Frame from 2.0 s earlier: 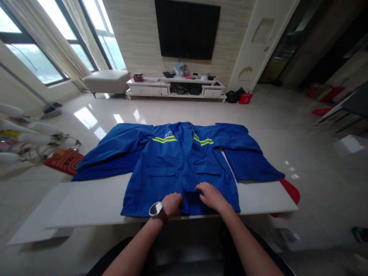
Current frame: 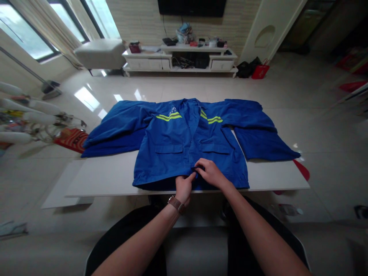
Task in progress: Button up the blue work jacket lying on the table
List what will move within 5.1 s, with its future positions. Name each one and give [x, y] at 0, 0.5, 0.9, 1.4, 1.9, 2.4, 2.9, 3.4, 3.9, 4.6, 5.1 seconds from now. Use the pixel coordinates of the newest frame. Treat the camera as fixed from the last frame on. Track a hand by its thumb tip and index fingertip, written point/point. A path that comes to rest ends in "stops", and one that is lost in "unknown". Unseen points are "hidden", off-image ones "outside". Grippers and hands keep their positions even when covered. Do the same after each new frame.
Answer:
left hand: [197, 172]/[195, 170] [194, 172]/[194, 172] [194, 172]/[193, 172] [193, 173]/[193, 172] [193, 171]/[192, 171] [196, 170]/[194, 174] [198, 169]/[196, 178] [194, 172]/[194, 168] stops

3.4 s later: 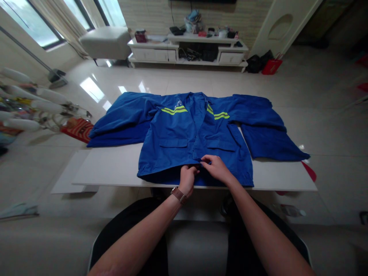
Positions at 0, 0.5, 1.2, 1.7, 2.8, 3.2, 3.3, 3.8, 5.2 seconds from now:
left hand: [199, 167]/[199, 163] [200, 164]/[197, 161] [200, 164]/[199, 161] [200, 165]/[200, 163] [196, 163]/[196, 161] [197, 163]/[197, 161] [198, 162]/[199, 161] [200, 171]/[202, 179] [192, 188]/[191, 190]
right hand: [201, 163]/[199, 163] [201, 163]/[198, 160] [201, 162]/[201, 162] [201, 161]/[201, 163] [200, 164]/[199, 163] [201, 161]/[200, 162] [201, 160]/[201, 161] [203, 170]/[199, 164] [201, 175]/[198, 174]

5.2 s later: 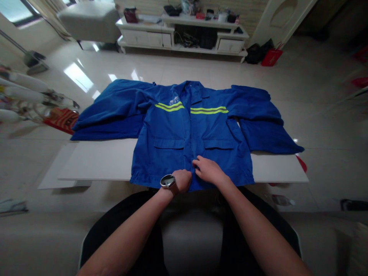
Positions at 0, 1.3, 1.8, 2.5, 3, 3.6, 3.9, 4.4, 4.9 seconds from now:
blue work jacket with yellow stripes: [191, 129] [191, 131] [191, 131] [191, 133] [191, 133] [193, 132] [192, 131] [193, 131] [193, 136]
left hand: [187, 181]/[187, 183] [190, 181]/[190, 178] [191, 177]/[196, 167] [193, 178]/[193, 178] [145, 139]/[137, 134] [155, 139]/[150, 133] [191, 163]/[191, 159] [196, 163]/[198, 163] [192, 174]/[195, 176]
right hand: [197, 169]/[194, 168] [204, 169]/[203, 170] [205, 165]/[201, 163] [205, 166]/[201, 164] [205, 165]/[199, 165] [205, 164]/[199, 164] [208, 162]/[203, 159] [207, 160]/[202, 158] [202, 170]/[198, 170]

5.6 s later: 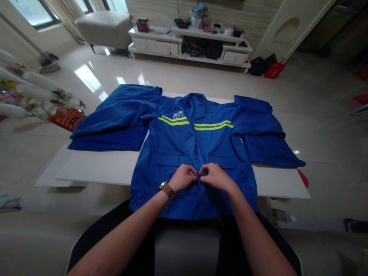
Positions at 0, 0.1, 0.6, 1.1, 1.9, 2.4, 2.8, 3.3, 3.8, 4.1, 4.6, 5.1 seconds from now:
left hand: [194, 180]/[197, 178] [196, 178]/[198, 178] [199, 175]/[196, 169] [198, 178]/[196, 168] [193, 178]/[196, 169] [198, 175]/[198, 172] [191, 174]/[195, 170] [191, 188]/[193, 171] [184, 191]/[191, 170] [185, 181]/[191, 172] [176, 181]/[189, 165] [177, 179]/[189, 168]
right hand: [203, 179]/[199, 177] [204, 179]/[199, 177] [202, 177]/[199, 176] [201, 173]/[201, 173] [201, 174]/[198, 172] [202, 171]/[201, 169] [206, 171]/[202, 169] [210, 175]/[205, 177] [209, 179]/[205, 181] [208, 181]/[204, 181] [206, 183]/[203, 171] [208, 186]/[207, 184]

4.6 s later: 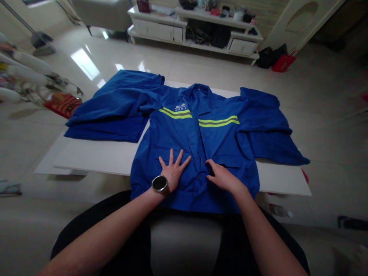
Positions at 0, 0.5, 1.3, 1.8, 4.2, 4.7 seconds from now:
blue work jacket with yellow stripes: [197, 139] [197, 141] [197, 142] [197, 142] [198, 146] [199, 144]
left hand: [177, 173]/[191, 158] [178, 172]/[190, 162] [181, 155]/[176, 144] [151, 142]/[142, 139] unknown
right hand: [207, 177]/[204, 165] [209, 180]/[208, 178] [211, 169]/[207, 170] [212, 169]/[208, 169] [210, 175]/[204, 171] [210, 169]/[204, 168]

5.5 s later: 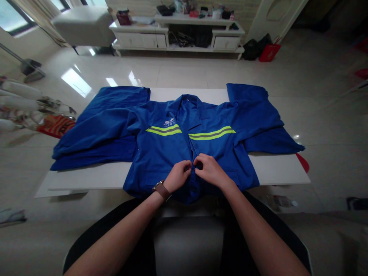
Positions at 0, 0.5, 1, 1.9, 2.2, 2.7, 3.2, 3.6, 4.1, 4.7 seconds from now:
left hand: [190, 170]/[192, 172] [190, 175]/[191, 176] [194, 174]/[193, 175] [196, 173]/[191, 172] [197, 174]/[192, 173] [194, 172]/[191, 170] [190, 172]/[189, 169] [190, 171]/[189, 168] [194, 174]/[190, 166] [194, 173]/[193, 166]
right hand: [199, 167]/[194, 167] [200, 167]/[195, 169] [198, 168]/[194, 169] [199, 172]/[197, 174] [198, 173]/[196, 173] [199, 172]/[196, 173] [198, 172]/[196, 175] [197, 172]/[196, 176] [194, 168]/[195, 169] [203, 163]/[195, 156]

